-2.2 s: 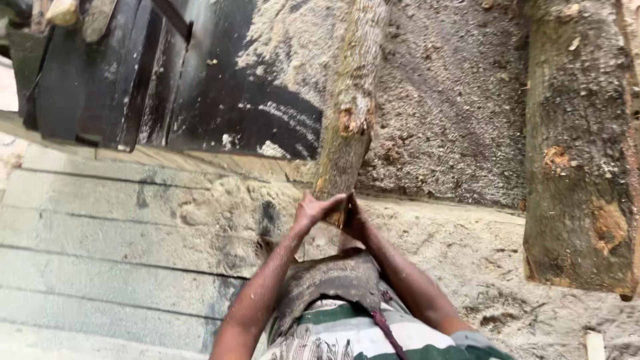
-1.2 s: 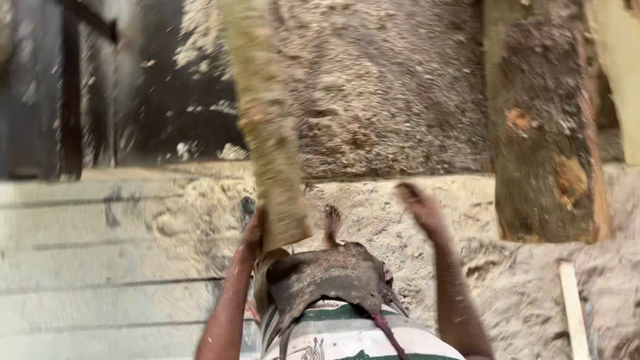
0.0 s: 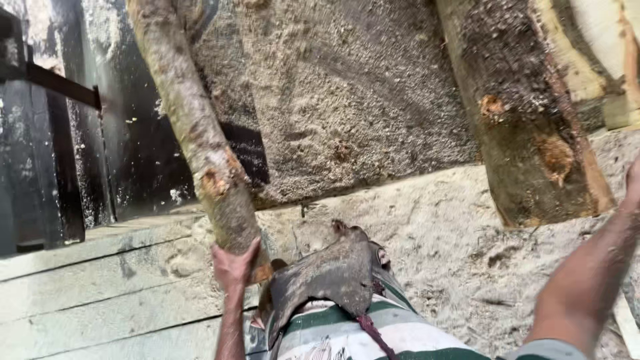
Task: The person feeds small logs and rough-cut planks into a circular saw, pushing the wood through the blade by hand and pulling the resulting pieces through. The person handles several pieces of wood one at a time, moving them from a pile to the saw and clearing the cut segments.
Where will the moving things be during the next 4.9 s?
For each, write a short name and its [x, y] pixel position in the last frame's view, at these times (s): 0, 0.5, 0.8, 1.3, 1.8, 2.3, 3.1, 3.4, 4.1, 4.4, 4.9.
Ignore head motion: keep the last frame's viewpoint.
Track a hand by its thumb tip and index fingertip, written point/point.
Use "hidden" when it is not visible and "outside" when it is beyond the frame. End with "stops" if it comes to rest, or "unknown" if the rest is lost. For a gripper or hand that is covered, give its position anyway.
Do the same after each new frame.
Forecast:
thin knotty log: [195, 135] [216, 143] [218, 148] [246, 161] [226, 141] [211, 138] [229, 132] [211, 129] [224, 144] [200, 148] [248, 181]
thick log with lichen patches: [520, 110] [464, 117] [430, 121] [319, 162] [329, 139] [348, 117] [226, 35] stops
left hand: [244, 240]/[223, 242] [268, 229]/[221, 232] [275, 227]/[228, 233] [275, 226]/[251, 231] [266, 225]/[260, 216] [260, 232]/[253, 221] [271, 225]/[251, 205] [249, 231]/[264, 215] [256, 237]/[257, 222] [227, 223]/[243, 214] [261, 299]/[268, 275]

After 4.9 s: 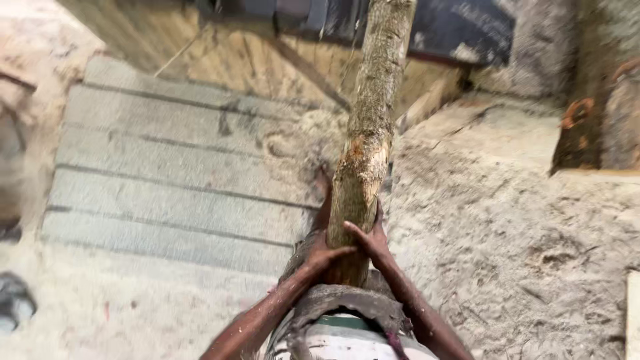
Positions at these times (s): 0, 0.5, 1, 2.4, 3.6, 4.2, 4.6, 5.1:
thin knotty log: [368, 140] [363, 145] [363, 132] [363, 143] [366, 129] [368, 93] [374, 66] [378, 57]
left hand: [355, 249]/[346, 226] [359, 270]/[343, 247] [355, 255]/[344, 235] [358, 256]/[340, 230] [363, 235]/[339, 203] [374, 197]/[348, 171] [382, 171]/[339, 143] [387, 156]/[343, 135]
right hand: [347, 224]/[383, 201] [349, 249]/[384, 214] [348, 235]/[379, 206] [348, 232]/[384, 198] [354, 211]/[391, 176] [364, 173]/[395, 133] [374, 148]/[400, 110] [373, 128]/[400, 89]

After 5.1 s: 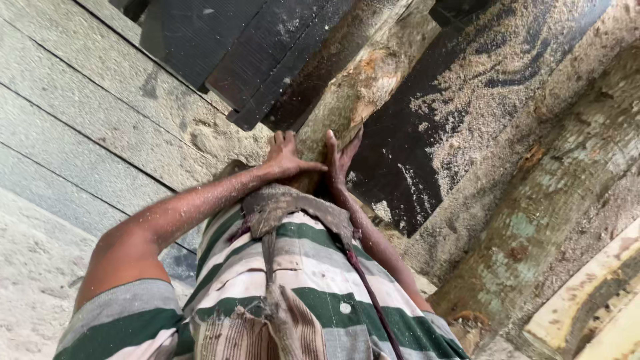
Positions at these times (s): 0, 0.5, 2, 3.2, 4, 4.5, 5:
thin knotty log: [362, 85] [331, 83] [340, 18] [418, 10] [420, 119] [420, 119] [399, 116]
left hand: [322, 171]/[290, 135] [326, 157]/[300, 129] [364, 72]/[326, 52] [203, 195]/[192, 195] [141, 213]/[136, 209] [219, 171]/[212, 167] [315, 177]/[289, 148]
right hand: [328, 134]/[362, 123] [332, 122]/[366, 110] [382, 67]/[387, 65] [413, 24]/[441, 24] [367, 172]/[388, 178] [351, 186]/[356, 189] [322, 153]/[320, 152]

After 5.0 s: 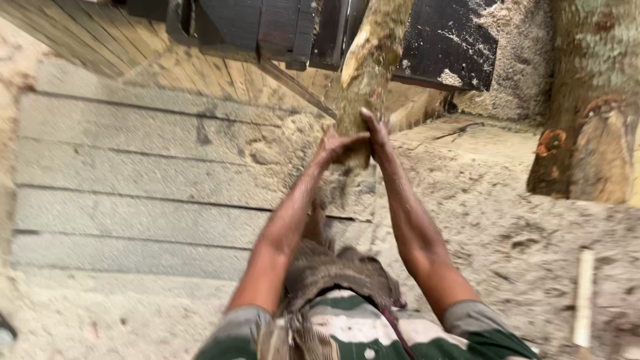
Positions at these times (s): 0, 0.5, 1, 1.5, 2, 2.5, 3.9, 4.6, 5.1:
thin knotty log: [370, 75] [359, 82] [352, 89] [350, 90] [345, 82] [365, 80] [344, 10] outside outside
left hand: [366, 142]/[332, 126] [358, 234]/[339, 201] [355, 253]/[329, 220] [346, 253]/[323, 223] [351, 247]/[326, 212] [358, 237]/[329, 195] [353, 143]/[314, 102] [361, 56]/[326, 40] [322, 152]/[314, 149]
right hand: [364, 114]/[364, 112] [359, 181]/[374, 172] [352, 197]/[371, 188] [350, 193]/[373, 185] [351, 190]/[375, 180] [359, 178]/[381, 165] [359, 79]/[371, 73] [369, 54]/[383, 40] outside

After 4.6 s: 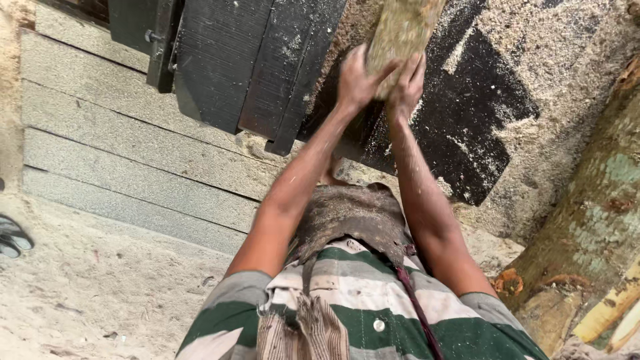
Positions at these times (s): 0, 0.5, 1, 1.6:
thin knotty log: [405, 35] [431, 3] hidden hidden
left hand: [394, 70]/[362, 45] [335, 159]/[328, 153] [312, 176]/[305, 177] [295, 207]/[289, 207]
right hand: [402, 68]/[420, 55] outside [428, 23]/[424, 17] [335, 115]/[348, 84]

